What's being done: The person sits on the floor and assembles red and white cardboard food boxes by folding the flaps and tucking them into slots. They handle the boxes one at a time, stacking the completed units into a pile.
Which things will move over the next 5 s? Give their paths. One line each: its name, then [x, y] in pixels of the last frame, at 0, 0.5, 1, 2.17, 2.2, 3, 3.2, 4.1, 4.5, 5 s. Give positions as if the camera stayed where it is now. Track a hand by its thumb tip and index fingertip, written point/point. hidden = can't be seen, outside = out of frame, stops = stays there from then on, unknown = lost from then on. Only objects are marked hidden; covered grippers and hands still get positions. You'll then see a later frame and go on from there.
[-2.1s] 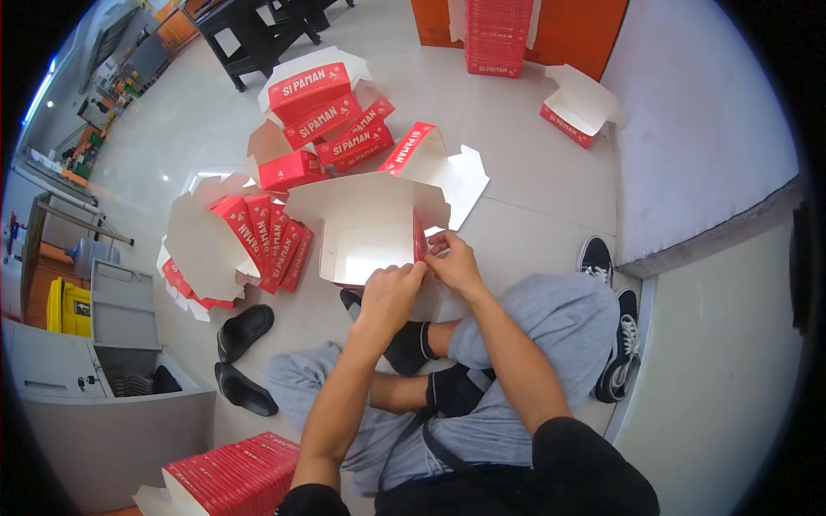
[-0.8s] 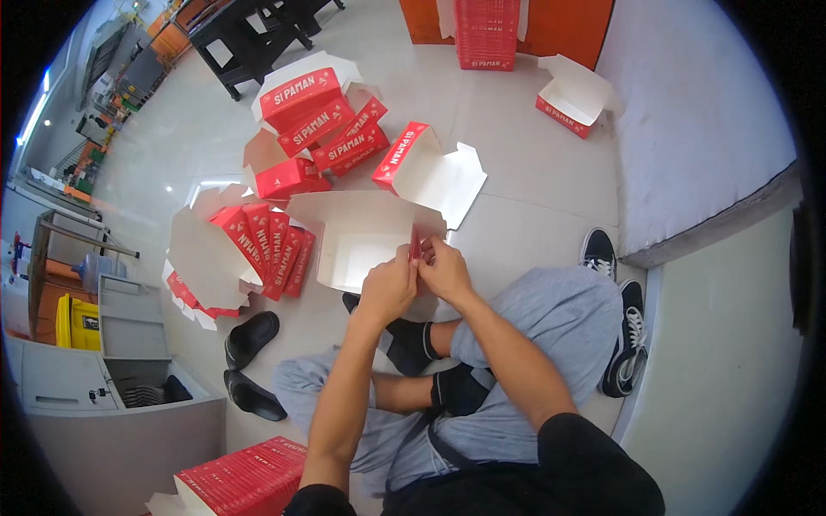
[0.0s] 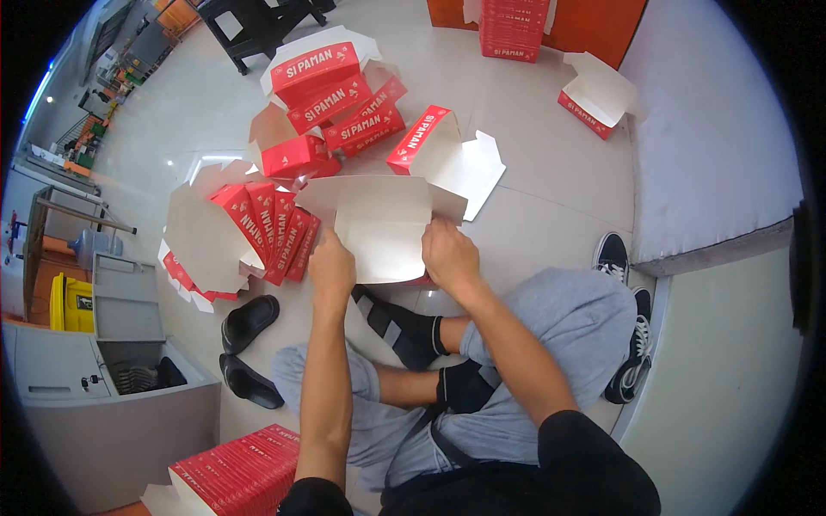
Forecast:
stack of nested red and white food boxes: [382, 232] [373, 232] [385, 229] [410, 269] [410, 269] [410, 269] [410, 269] [373, 230] stops
red and white food box: [447, 155] [438, 154] [469, 130] [402, 196] [401, 197] [366, 210] [357, 209] [363, 217] [366, 222] [365, 232]
left hand: [335, 244]/[333, 236] [332, 252]/[324, 240] [343, 251]/[339, 246] [351, 247]/[349, 236] [351, 248]/[349, 237] [415, 260]/[433, 226] [402, 256]/[416, 231] [399, 275]/[410, 266] [402, 284]/[412, 271] [423, 227]/[408, 226]
right hand: [426, 231]/[432, 233] [473, 163]/[470, 179] [459, 129]/[466, 114] [444, 271]/[420, 253] [443, 271]/[420, 254] [445, 240]/[453, 215] [427, 227]/[439, 208] [415, 253]/[423, 226] stops

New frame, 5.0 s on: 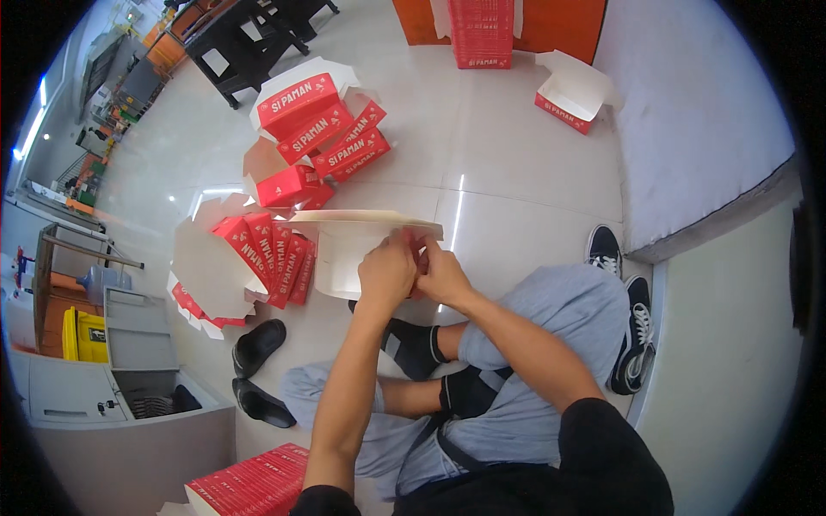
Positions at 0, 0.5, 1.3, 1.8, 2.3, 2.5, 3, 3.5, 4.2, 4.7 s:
stack of nested red and white food boxes: [361, 255] [364, 252] [373, 239] [383, 256] [410, 266] [402, 260] [406, 313] [387, 264] [375, 252] [380, 250]
red and white food box: [359, 253] [364, 250] [371, 243] [384, 263] [413, 269] [406, 261] hidden hidden hidden hidden
red and white food box: [573, 93] [573, 93] [573, 93] [568, 97] [571, 120] [535, 107] [363, 266] [358, 262] [357, 247] [371, 244]
left hand: [411, 243]/[398, 243] [323, 241]/[318, 237] [327, 247]/[326, 255] [340, 245]/[343, 261] [357, 262]/[360, 273] [353, 270]/[355, 270] [358, 275]/[365, 260] [349, 288]/[346, 266] [422, 291]/[435, 268] [423, 290]/[431, 275]
right hand: [411, 273]/[417, 247] [405, 257]/[412, 232] [545, 214]/[540, 195] [594, 144]/[591, 129] [583, 161]/[586, 151] [585, 191]/[588, 188] [458, 299]/[450, 290] [436, 299]/[425, 288] [434, 267]/[442, 217] [441, 258]/[442, 237]

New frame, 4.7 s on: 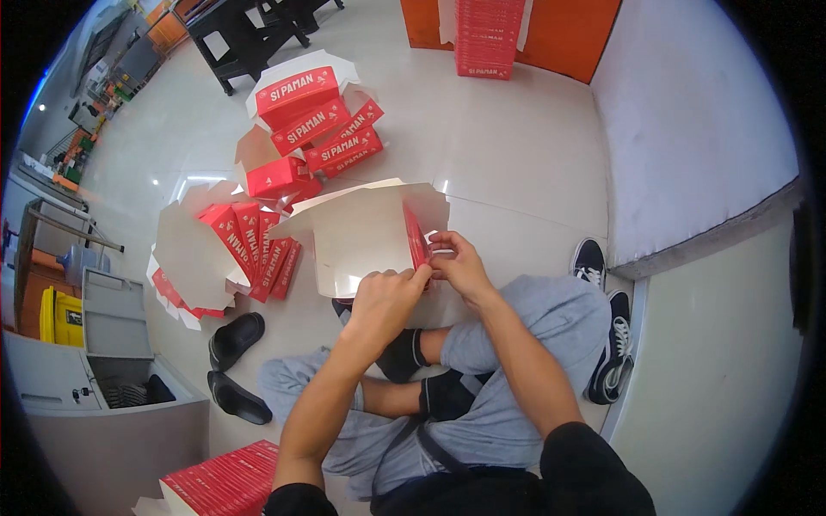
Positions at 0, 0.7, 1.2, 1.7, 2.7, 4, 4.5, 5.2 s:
stack of nested red and white food boxes: [369, 248] [368, 248] [363, 249] [370, 249] [373, 251] [403, 292] [415, 288] [375, 254]
red and white food box: [204, 250] [204, 250] [204, 250] [204, 250] [197, 254] [359, 230] [362, 231] [363, 235]
left hand: [410, 291]/[419, 276] [418, 296]/[415, 274] [418, 245]/[409, 244] [320, 238]/[316, 240] [223, 236]/[205, 239] [382, 292]/[393, 283] [399, 292]/[417, 265] [400, 307]/[413, 287]
right hand: [428, 260]/[430, 239] [420, 267]/[427, 244] [416, 276]/[422, 246] [416, 258]/[423, 225] [422, 259]/[417, 230] [426, 263]/[423, 232] [425, 259]/[426, 232] [423, 274]/[423, 235]

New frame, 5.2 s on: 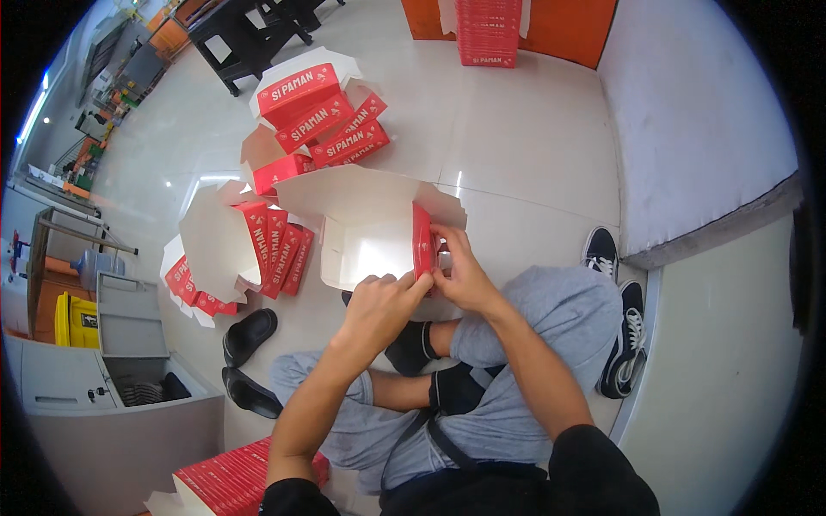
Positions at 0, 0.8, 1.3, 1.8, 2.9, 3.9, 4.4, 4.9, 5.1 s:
stack of nested red and white food boxes: [381, 248] [369, 240] [369, 247] [367, 242] [380, 242] [389, 241] [410, 284] [377, 247] [371, 245]
red and white food box: [226, 243] [226, 243] [226, 243] [226, 243] [226, 243] [289, 227] [365, 217] [355, 214] [354, 220]
left hand: [408, 300]/[420, 281] [428, 231]/[412, 233] [425, 241]/[412, 245] [426, 241]/[412, 242] [328, 234]/[327, 232] [299, 296]/[298, 287] [389, 291]/[402, 264] [403, 290]/[416, 269] [401, 291]/[413, 275]
right hand: [431, 267]/[431, 228] [430, 265]/[431, 236] [435, 250]/[433, 235] [436, 240]/[433, 230] [426, 247]/[425, 222] [422, 257]/[425, 223] stops

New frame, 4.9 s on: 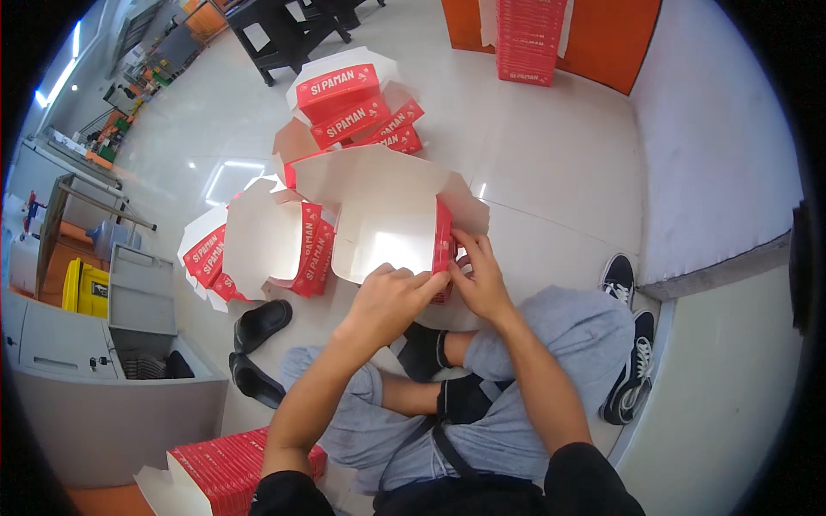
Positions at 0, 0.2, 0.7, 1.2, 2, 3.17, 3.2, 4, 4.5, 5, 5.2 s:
stack of nested red and white food boxes: [403, 252] [396, 249] [395, 247] [393, 245] [386, 245] [396, 229] [396, 228] [399, 234] [402, 235] [401, 245] [400, 246]
red and white food box: [385, 217] [383, 222] [387, 225] [387, 231] [387, 242] [398, 224] [397, 223] [400, 231] [402, 233] [401, 244] [400, 244]
left hand: [425, 297]/[440, 277] [423, 297]/[436, 283] [421, 298]/[433, 286] [423, 302]/[435, 288] [447, 253]/[441, 233] [445, 252]/[448, 238] [427, 244]/[427, 230] [344, 244]/[341, 241] [351, 220]/[345, 221] [350, 228]/[342, 230] [351, 230]/[344, 232]
right hand: [448, 264]/[455, 232] [447, 264]/[453, 232] [451, 268]/[457, 230] [445, 273]/[454, 232] [446, 275]/[452, 243] [454, 258]/[458, 245] [452, 257]/[458, 246] [447, 245]/[451, 247] [451, 242]/[456, 247] [437, 258]/[456, 249] [439, 255]/[457, 252]

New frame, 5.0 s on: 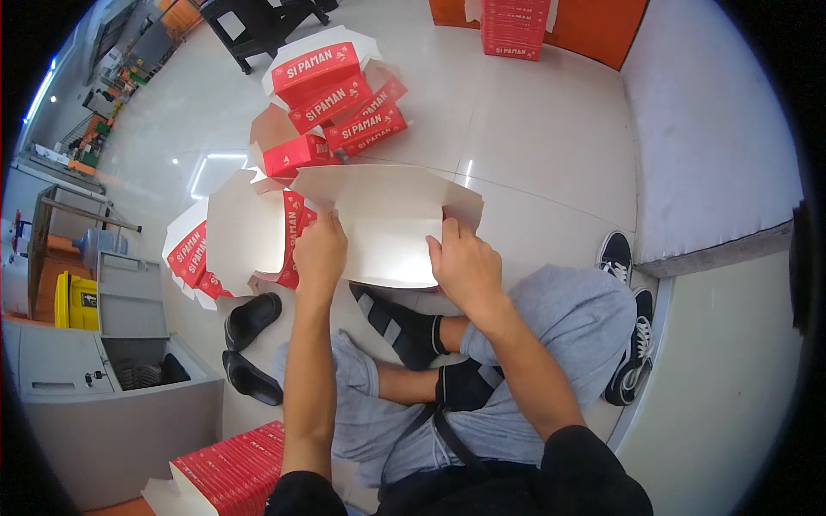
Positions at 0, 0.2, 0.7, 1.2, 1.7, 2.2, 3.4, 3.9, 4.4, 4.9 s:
stack of nested red and white food boxes: [390, 230] [389, 230] [389, 221] [404, 216] [416, 213] [432, 269] [432, 269] [432, 269] [442, 261] [447, 261]
red and white food box: [390, 228] [388, 229] [390, 219] [404, 214] [413, 212] [369, 298] hidden hidden hidden hidden
red and white food box: [254, 231] [254, 231] [254, 231] [254, 231] [255, 231] [194, 242] [387, 177] [371, 201] [371, 198] [376, 202]
left hand: [335, 215]/[328, 217] [337, 217]/[330, 219] [327, 212]/[347, 210] [347, 222]/[367, 218] [282, 223]/[269, 223] [239, 252]/[242, 241] [393, 268]/[402, 260] [419, 282]/[425, 243] [416, 268]/[443, 240] [420, 274]/[443, 255]
right hand: [429, 242]/[448, 232] [430, 239]/[449, 235] [456, 210]/[452, 204] [463, 202]/[453, 197] [458, 212]/[464, 192] [610, 507]/[501, 403] [462, 210]/[470, 183] [452, 227]/[447, 206] [443, 228]/[445, 200] [445, 232]/[446, 205]

